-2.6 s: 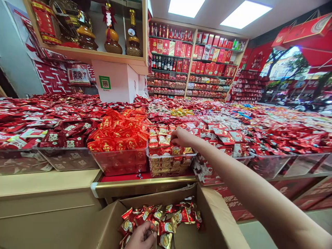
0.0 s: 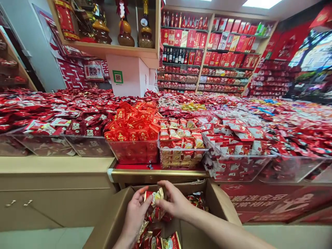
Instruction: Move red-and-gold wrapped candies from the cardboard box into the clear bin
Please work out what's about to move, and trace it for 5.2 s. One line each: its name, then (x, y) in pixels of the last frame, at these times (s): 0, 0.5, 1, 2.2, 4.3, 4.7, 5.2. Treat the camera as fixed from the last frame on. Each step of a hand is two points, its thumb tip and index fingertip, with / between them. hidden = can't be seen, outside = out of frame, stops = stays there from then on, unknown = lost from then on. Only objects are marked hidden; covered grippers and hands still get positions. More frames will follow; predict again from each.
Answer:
red-and-gold wrapped candy: (155, 197) (155, 196) (154, 205) (187, 139) hidden hidden hidden
left hand: (153, 195)/(149, 188) (149, 194)/(147, 187) (160, 205)/(155, 188) (159, 203)/(154, 190) (160, 212)/(161, 206) (161, 213)/(159, 210) (162, 213)/(159, 214)
right hand: (159, 202)/(157, 188) (159, 191)/(164, 194) (157, 206)/(155, 202) (192, 138)/(189, 136) (165, 216)/(165, 213) (169, 221)/(164, 210) (165, 228)/(161, 218)

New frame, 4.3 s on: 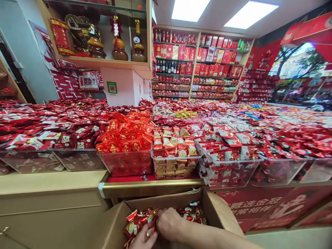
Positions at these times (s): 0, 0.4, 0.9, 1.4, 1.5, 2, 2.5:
red-and-gold wrapped candy: hidden hidden hidden (151, 217) (153, 216) (146, 211) (151, 199)
left hand: (156, 228)/(157, 222) (157, 229)/(155, 226) (159, 230)/(156, 231) (155, 224)/(151, 211) (154, 222)/(152, 212) (146, 211)/(145, 205) (145, 210)/(143, 207)
right hand: (162, 233)/(162, 229) (166, 238)/(160, 225) (163, 247)/(158, 235) (159, 215)/(154, 214) (158, 210)/(154, 208) (149, 215)/(151, 219) (159, 196)/(155, 194)

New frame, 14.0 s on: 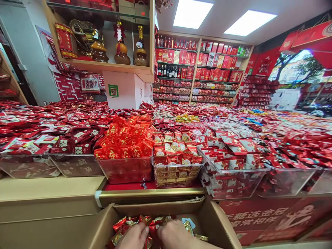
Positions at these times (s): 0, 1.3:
right hand: (163, 242)/(162, 243) (157, 220)/(158, 212)

